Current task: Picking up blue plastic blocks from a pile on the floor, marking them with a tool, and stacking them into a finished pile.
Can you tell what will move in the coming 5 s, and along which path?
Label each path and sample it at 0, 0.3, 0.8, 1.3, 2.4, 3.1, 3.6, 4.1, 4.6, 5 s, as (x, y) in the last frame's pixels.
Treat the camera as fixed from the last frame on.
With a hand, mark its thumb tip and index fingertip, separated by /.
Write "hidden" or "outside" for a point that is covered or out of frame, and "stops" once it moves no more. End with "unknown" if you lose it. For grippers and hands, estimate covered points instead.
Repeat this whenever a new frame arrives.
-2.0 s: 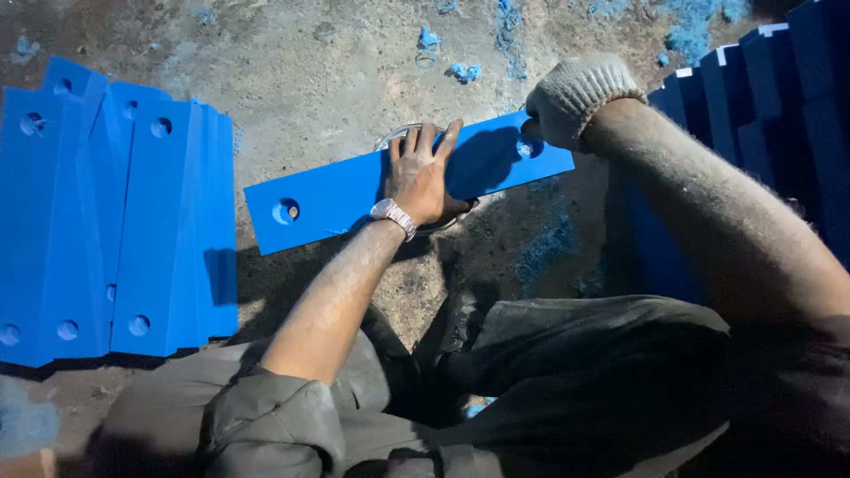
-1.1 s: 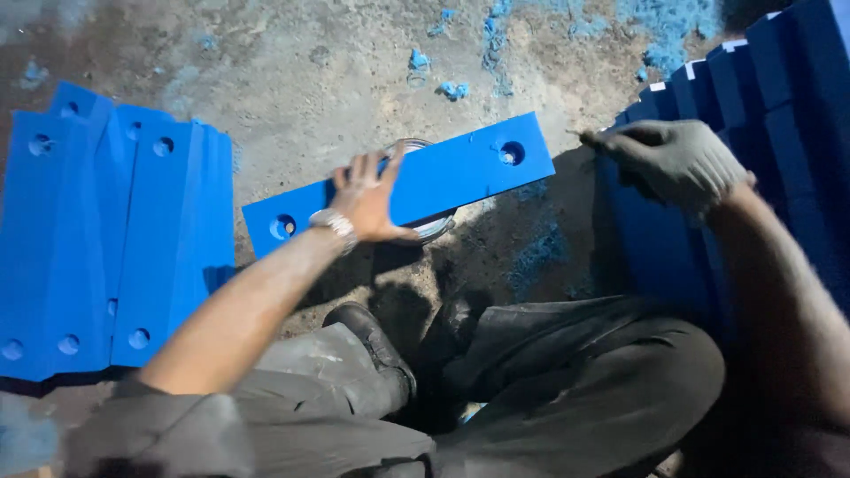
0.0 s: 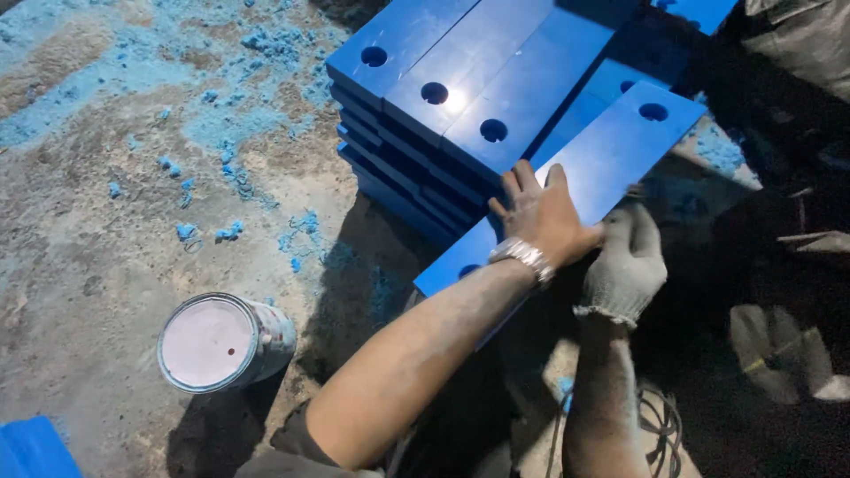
blue plastic block with two holes: (564, 206) (560, 194) (554, 157) (565, 111) hidden hidden hidden hidden hidden hidden
blue plastic block with two holes: (33, 451) (33, 451) (33, 451) hidden outside outside (40, 476) outside outside outside
small metal-tipped hand tool: (634, 199) (601, 193) (602, 147) (615, 132) (116, 428) (185, 335) (267, 280) (256, 285) (261, 291) (254, 301)
left hand: (605, 230)/(548, 170) (502, 289)/(482, 213) (490, 281)/(450, 224) (522, 218)/(468, 212) outside outside (168, 445)/(133, 382) (254, 365)/(194, 325) (260, 359)/(199, 320) (286, 363)/(233, 317)
right hand: (623, 215)/(635, 205) (588, 200)/(611, 186) (595, 153)/(610, 142) (609, 139)/(632, 131) (131, 431)/(117, 426) (193, 341)/(196, 333) (265, 298)/(280, 278) (251, 311)/(283, 286) (267, 298)/(273, 281) (261, 305)/(262, 293)

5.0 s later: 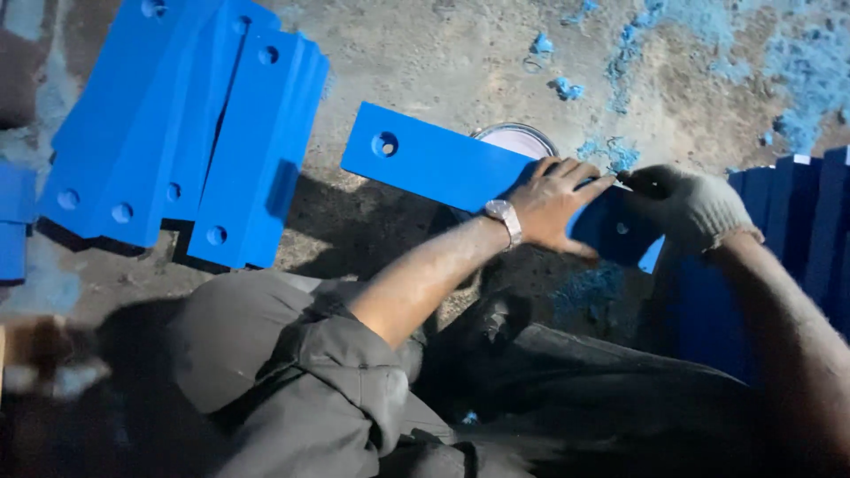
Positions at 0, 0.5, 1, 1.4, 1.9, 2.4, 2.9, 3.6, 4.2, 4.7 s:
blue plastic block with two holes: (502, 186) (501, 182) (507, 174) (668, 164) outside outside outside outside outside hidden
small metal-tipped hand tool: (627, 178) (623, 167) (668, 186) outside outside outside outside outside outside (484, 152)
left hand: (577, 254)/(605, 171) (396, 140)/(375, 103) (396, 115)/(375, 107) (448, 15)/(404, 21) outside outside outside outside (785, 341)/(781, 309) (319, 206)/(307, 175)
right hand: (634, 191)/(637, 180) (615, 188)/(632, 175) (644, 194)/(633, 202) (847, 203)/outside outside outside outside outside outside (490, 177)/(496, 160)

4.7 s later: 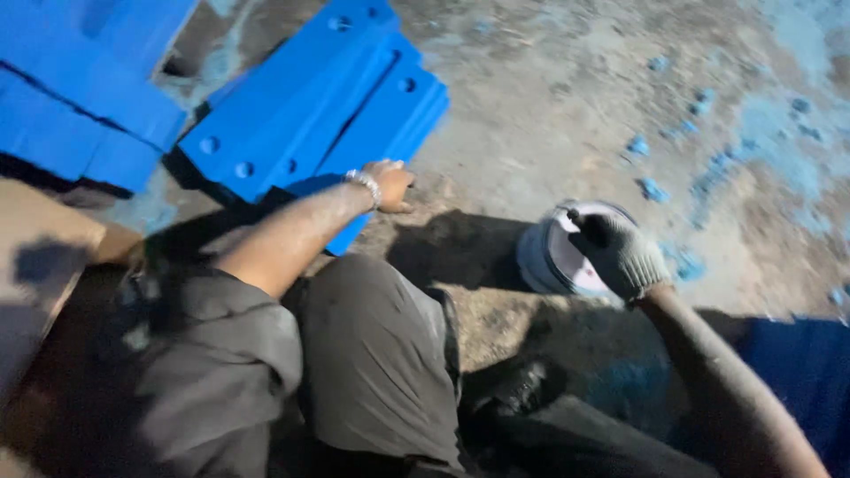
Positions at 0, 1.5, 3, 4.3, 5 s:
blue plastic block with two holes: (372, 153) (559, 224) (606, 262) outside outside
small metal-tipped hand tool: (576, 218) (753, 287) (780, 320) outside outside
left hand: (409, 218)/(406, 189) (523, 256)/(574, 188) (487, 225)/(468, 192) outside outside
right hand: (576, 239)/(584, 227) (742, 269)/(711, 290) (739, 315)/(749, 338) outside outside

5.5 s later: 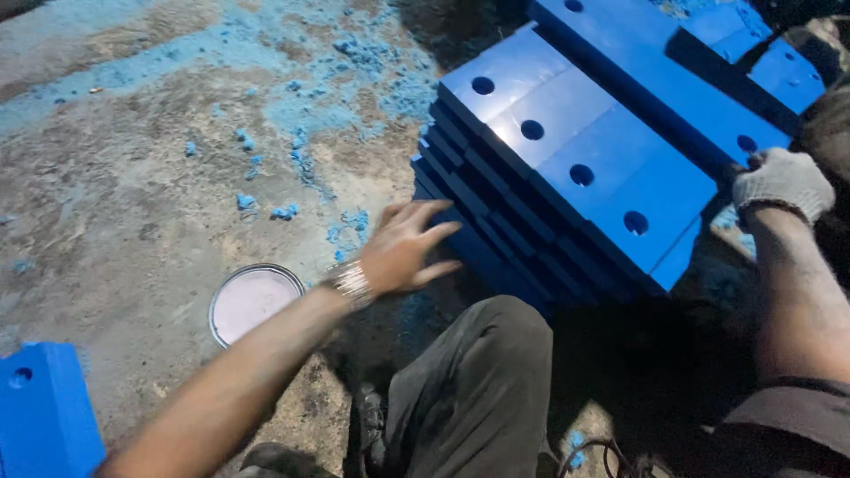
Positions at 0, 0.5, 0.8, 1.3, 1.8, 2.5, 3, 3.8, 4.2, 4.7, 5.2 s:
blue plastic block with two holes: (42, 418) (42, 418) (52, 476) (67, 473) (242, 387) (261, 355) (286, 335) (292, 359) (265, 383) stops
small metal-tipped hand tool: (754, 161) (350, 263) (239, 340) (274, 319) (342, 273) (363, 264) (378, 258) (408, 309) (406, 293) (374, 275) (351, 278)
left hand: (453, 270)/(455, 226) (152, 434)/(124, 418) outside outside (224, 464)/(178, 403) (141, 453)/(99, 446) (171, 430)/(134, 410) (295, 305)/(242, 260) (340, 332)/(327, 292) (336, 339)/(286, 290) (348, 331)/(288, 288)
right hand: (741, 170)/(765, 167) (367, 275)/(344, 263) (245, 345)/(250, 337) (273, 336)/(279, 325) (316, 277)/(341, 279) (337, 299)/(359, 303) (369, 358)/(380, 355) (402, 333)/(412, 321) (394, 312)/(413, 300) (381, 279)/(370, 270) (367, 281)/(352, 268)

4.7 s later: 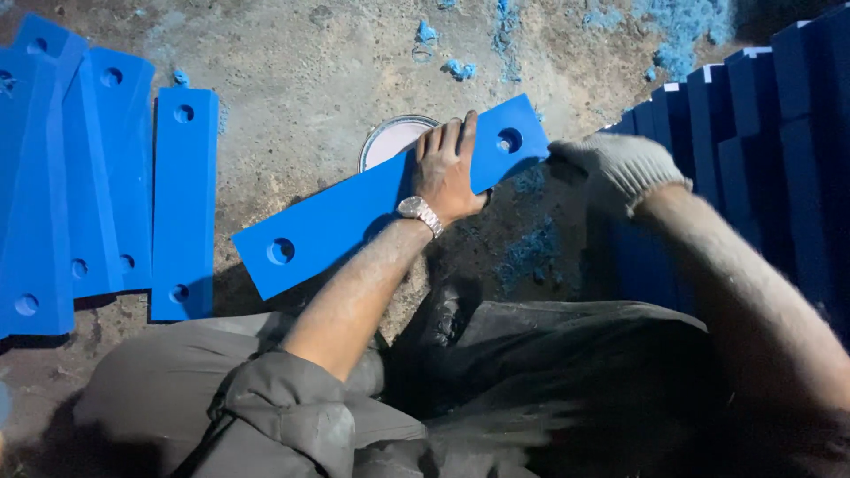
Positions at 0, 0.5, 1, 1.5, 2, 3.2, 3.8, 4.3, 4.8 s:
blue plastic block with two holes: (392, 197) (394, 193) (397, 195) (400, 195) (408, 196) (624, 167) outside outside outside
small metal-tipped hand tool: (560, 149) (539, 137) (551, 141) (523, 143) (538, 132) hidden hidden outside outside
left hand: (483, 192)/(472, 109) (499, 191)/(476, 109) (489, 197)/(480, 115) (507, 198)/(489, 114) (506, 204)/(491, 116) (667, 261)/outside outside outside outside
right hand: (569, 157)/(557, 141) (558, 149)/(545, 127) (565, 153)/(569, 144) (543, 194)/(543, 185) (532, 148)/(554, 142) (778, 295)/(755, 272) outside outside outside

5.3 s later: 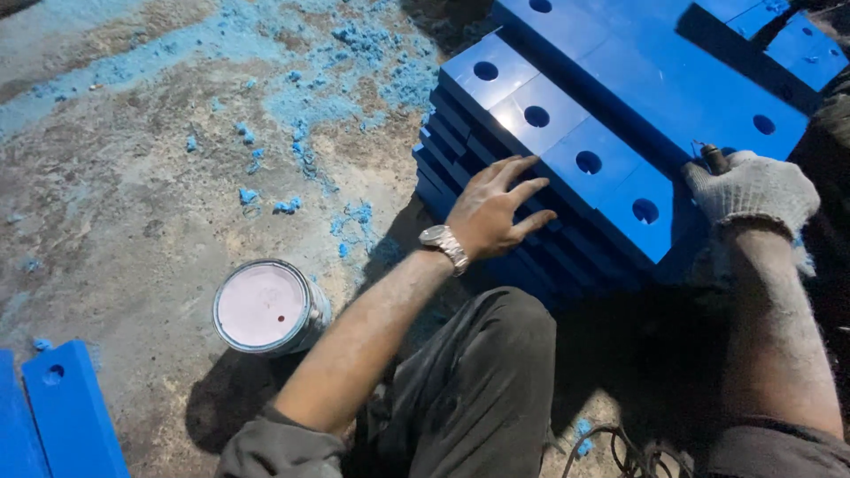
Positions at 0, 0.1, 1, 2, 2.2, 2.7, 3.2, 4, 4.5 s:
blue plastic block with two holes: (76, 418) (76, 418) outside outside outside (176, 366) (206, 335) (206, 338) (199, 345)
small metal-tipped hand tool: (713, 158) (706, 151) (246, 315) (254, 322) (276, 293) (348, 236) (366, 223) (366, 241) (363, 241)
left hand: (552, 219)/(545, 182) (522, 226)/(515, 188) outside (195, 465)/outside (184, 463)/(111, 459) (241, 381)/(218, 315) (306, 338)/(278, 276) (335, 303)/(320, 254) (325, 301)/(304, 250)
right hand: (687, 178)/(731, 182) (678, 171)/(712, 169) (247, 333)/(255, 318) (249, 336)/(266, 321) (273, 311)/(285, 293) (360, 243)/(347, 230) (373, 232)/(370, 218) (375, 240)/(362, 232) (374, 244)/(375, 236)

